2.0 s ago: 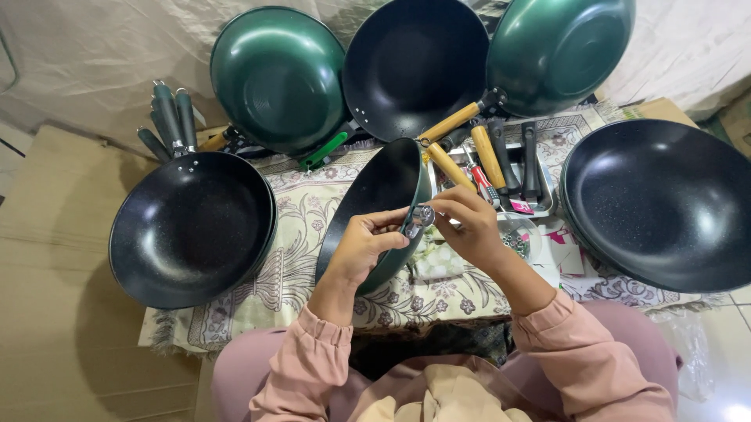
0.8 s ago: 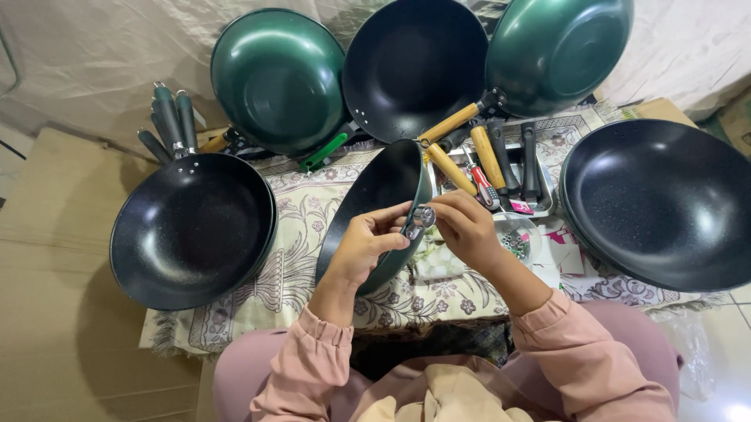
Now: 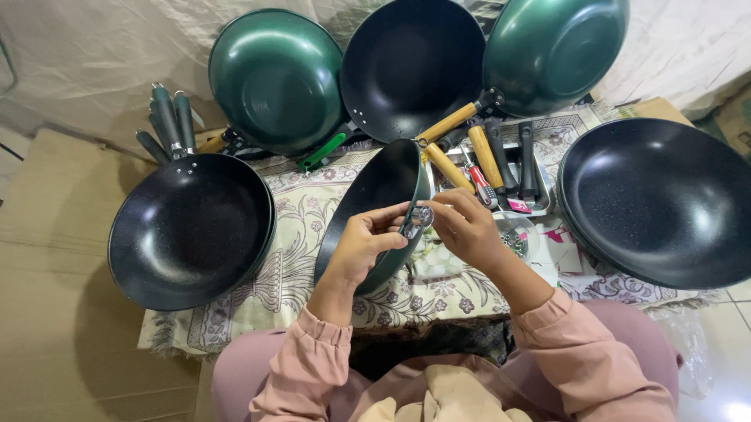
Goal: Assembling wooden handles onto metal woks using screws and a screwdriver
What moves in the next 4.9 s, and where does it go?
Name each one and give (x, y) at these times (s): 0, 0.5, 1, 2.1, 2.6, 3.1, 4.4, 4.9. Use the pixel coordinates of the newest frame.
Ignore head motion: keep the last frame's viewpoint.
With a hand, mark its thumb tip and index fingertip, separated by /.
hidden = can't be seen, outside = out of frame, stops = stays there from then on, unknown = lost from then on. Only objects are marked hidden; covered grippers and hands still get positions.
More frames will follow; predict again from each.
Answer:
green wok with black interior and bare metal handle socket: (370, 211) (370, 211) (372, 213) (368, 236) (365, 237) (363, 237) (365, 237) (377, 240)
left hand: (411, 244)/(410, 204) (415, 247)/(414, 205) (419, 247)/(419, 207) (440, 267)/(442, 241) (440, 284)/(438, 238) (413, 308)/(414, 276) (338, 224)/(319, 194) (326, 219)/(298, 193)
right hand: (433, 207)/(420, 205) (430, 212)/(425, 208) (433, 212)/(429, 206) (440, 240)/(452, 240) (439, 222)/(447, 210) (426, 268)/(450, 276) (428, 246)/(429, 204) (467, 192)/(468, 184)

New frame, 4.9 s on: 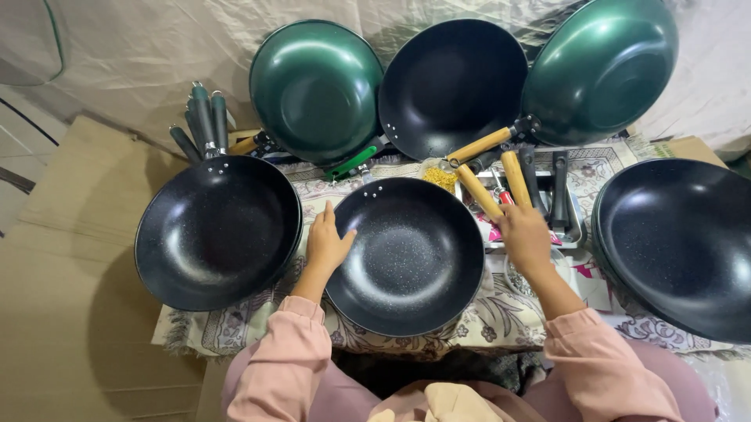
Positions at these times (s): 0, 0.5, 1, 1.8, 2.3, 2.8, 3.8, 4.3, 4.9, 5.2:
screwdriver with red, white and black grip: (507, 199) (511, 199) (523, 184) (393, 222) (385, 227) (386, 228) (383, 222) (382, 224) (385, 225) (393, 224)
left hand: (353, 232)/(328, 202) (348, 231)/(334, 212) (351, 236)/(332, 210) (333, 235)/(335, 208) stops
right hand: (498, 216)/(500, 208) (510, 216)/(523, 203) (516, 185)/(526, 186) (391, 233)/(395, 220) (386, 239)/(391, 223) (390, 241)/(393, 224) (386, 238)/(396, 222) (384, 242)/(395, 225) (387, 242)/(395, 228) (396, 236)/(401, 224)

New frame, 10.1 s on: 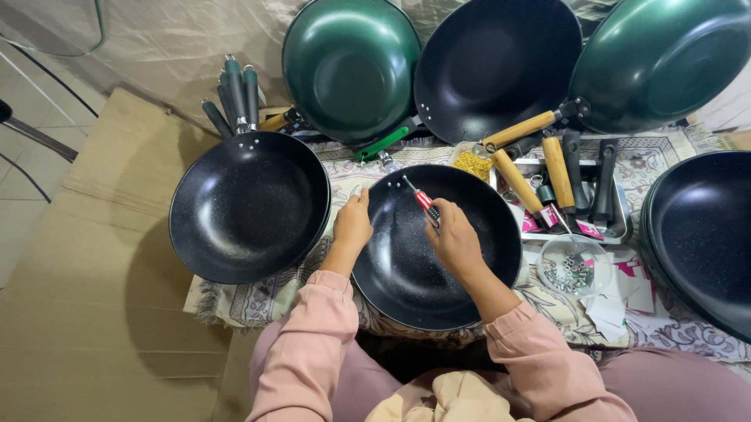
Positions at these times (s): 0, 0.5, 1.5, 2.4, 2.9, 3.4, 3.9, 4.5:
screwdriver with red, white and black grip: (424, 202) (425, 202) (428, 205) (543, 196) (539, 189) (549, 192) stops
left hand: (359, 220)/(363, 190) (360, 221)/(363, 189) (387, 214)/(379, 188) (544, 212)/(526, 175) (545, 206)/(548, 186) (528, 215)/(532, 170) (511, 270)/(507, 228) (414, 321)/(458, 303)
right hand: (430, 222)/(433, 205) (424, 224)/(423, 211) (427, 220)/(438, 204) (538, 211)/(549, 201) (541, 211)/(553, 199) (546, 213)/(554, 200) (513, 218)/(509, 207) (527, 210)/(515, 188)

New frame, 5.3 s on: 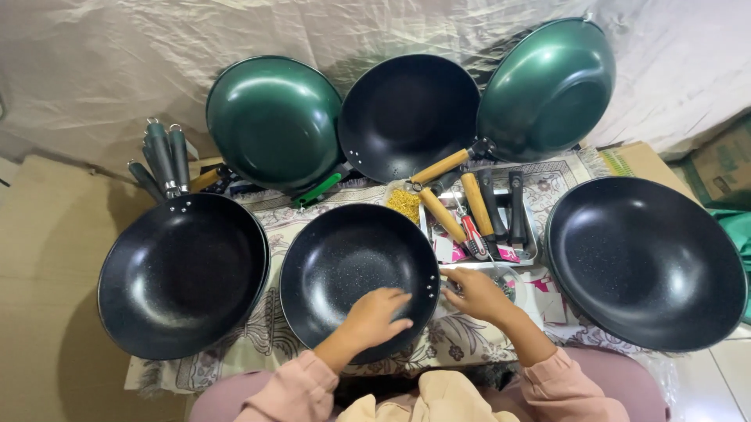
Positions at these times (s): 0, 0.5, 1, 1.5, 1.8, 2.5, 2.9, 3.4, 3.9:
screwdriver with red, white and black grip: (469, 229) (469, 229) (471, 229) (475, 221) (497, 206) (491, 210) (493, 216) stops
dark gray cylindrical pan handle: (446, 181) (446, 181) (446, 181) (446, 181) (446, 181) (448, 176) (447, 181) (449, 186) (468, 227)
left hand: (411, 323)/(410, 296) (443, 285)/(447, 262) (445, 281)/(447, 272) (451, 239)/(452, 232) (458, 228)/(460, 222) (445, 200)/(443, 181) (443, 199)/(441, 177) (454, 191)/(444, 183) (462, 258)/(455, 243)
right hand: (444, 290)/(436, 272) (447, 290)/(447, 263) (469, 247)/(480, 233) (479, 235)/(484, 230) (495, 226)/(501, 216) (481, 219)/(485, 208) (443, 186)/(444, 175) (451, 185)/(448, 180) (477, 229)/(496, 202)

